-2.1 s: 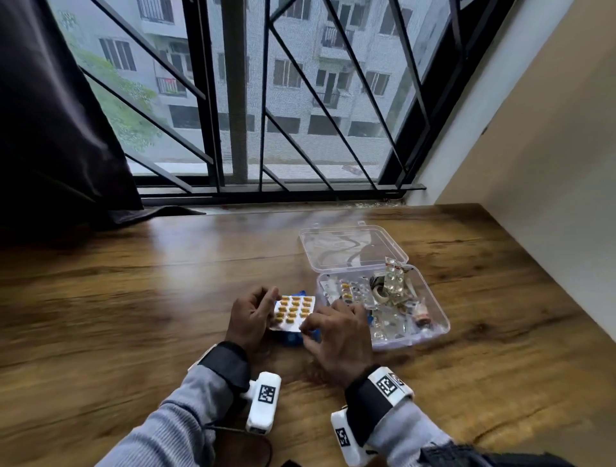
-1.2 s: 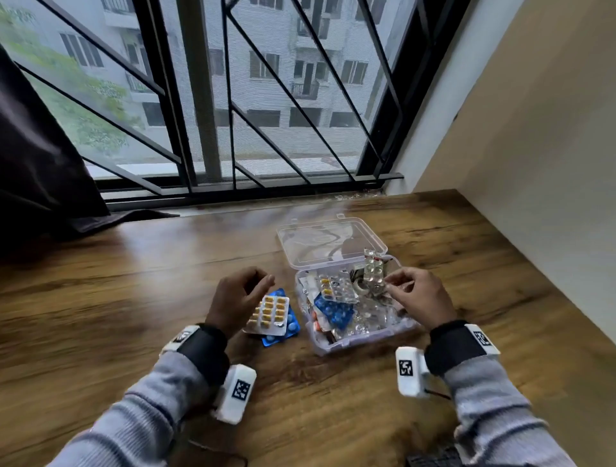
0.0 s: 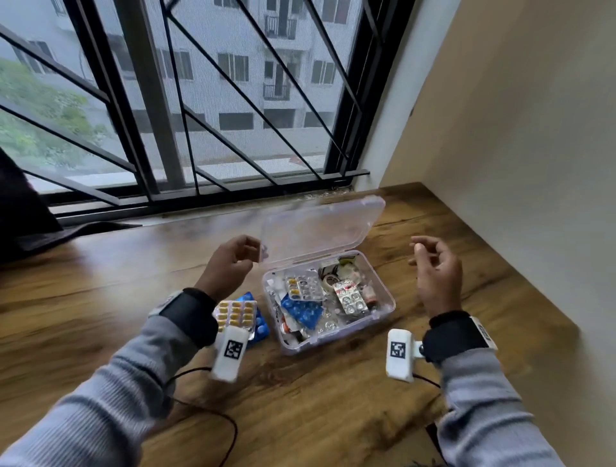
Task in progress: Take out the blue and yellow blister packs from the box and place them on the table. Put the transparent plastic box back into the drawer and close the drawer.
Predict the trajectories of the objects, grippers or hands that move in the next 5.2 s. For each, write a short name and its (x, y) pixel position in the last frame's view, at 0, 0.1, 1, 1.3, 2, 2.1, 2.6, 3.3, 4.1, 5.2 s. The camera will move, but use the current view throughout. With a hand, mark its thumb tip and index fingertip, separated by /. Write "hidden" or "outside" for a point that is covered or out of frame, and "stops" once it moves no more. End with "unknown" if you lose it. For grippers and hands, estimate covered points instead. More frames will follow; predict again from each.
transparent plastic box with hinged lid: (327, 299) (330, 300) (333, 302) (339, 306) (353, 318) (353, 318) (353, 318) (333, 303) outside (475, 439)
silver blister pack: (349, 298) (349, 298) (349, 298) (349, 298) (349, 298) (349, 298) (349, 298) (349, 298) outside (503, 436)
wooden desk drawer: hidden hidden hidden hidden (500, 451) (508, 462) outside outside stops
left hand: (244, 266)/(261, 252) (248, 276)/(270, 267) (321, 349)/(309, 318) (323, 350)/(317, 322) outside/(392, 465) outside (378, 461)/(382, 435) (277, 326)/(274, 322) outside outside
right hand: (420, 245)/(412, 241) (414, 246)/(405, 241) (376, 328)/(363, 299) (382, 334)/(371, 300) (442, 405)/(403, 401) (446, 408)/(408, 406) outside (377, 295)/(375, 294) outside/(585, 456) (533, 446)/(530, 418)

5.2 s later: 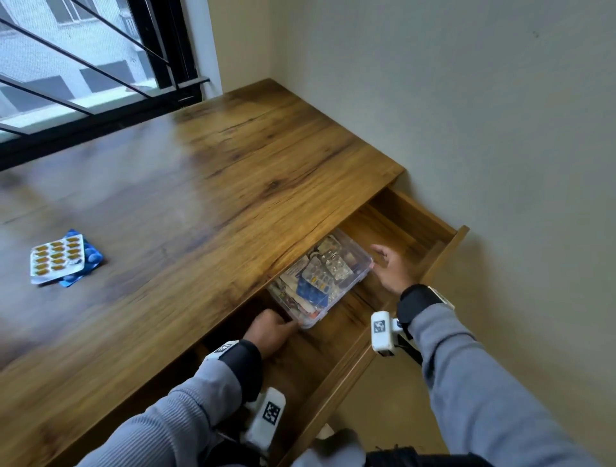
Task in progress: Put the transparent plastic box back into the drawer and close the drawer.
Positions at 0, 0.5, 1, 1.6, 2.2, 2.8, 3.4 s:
yellow pill blister pack: (58, 258) (58, 258) (58, 258) (58, 258) (59, 259) (114, 235) hidden
blue blister pack: (89, 260) (89, 260) (89, 260) (89, 260) (80, 241) (139, 212) (124, 199)
wooden desk drawer: (351, 323) (331, 328) (272, 289) hidden hidden hidden hidden
left hand: (303, 322)/(293, 332) (338, 393)/(330, 360) (271, 314)/(261, 295) (94, 286)/(73, 273) (63, 280)/(38, 239) (123, 252)/(95, 220) outside
right hand: (369, 266)/(369, 249) (386, 333)/(386, 328) (325, 286)/(322, 290) (120, 272)/(111, 254) (97, 268)/(61, 210) (162, 231)/(129, 176) outside

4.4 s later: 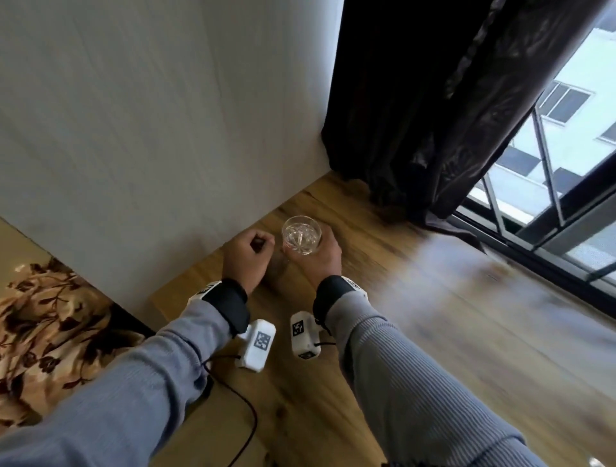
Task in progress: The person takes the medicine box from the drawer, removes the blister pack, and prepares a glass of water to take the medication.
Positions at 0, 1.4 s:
clear drinking glass: (301, 236) (575, 457)
left hand: (270, 242)/(273, 242) outside/(544, 433)
right hand: (283, 249)/(312, 227) (537, 462)/(591, 439)

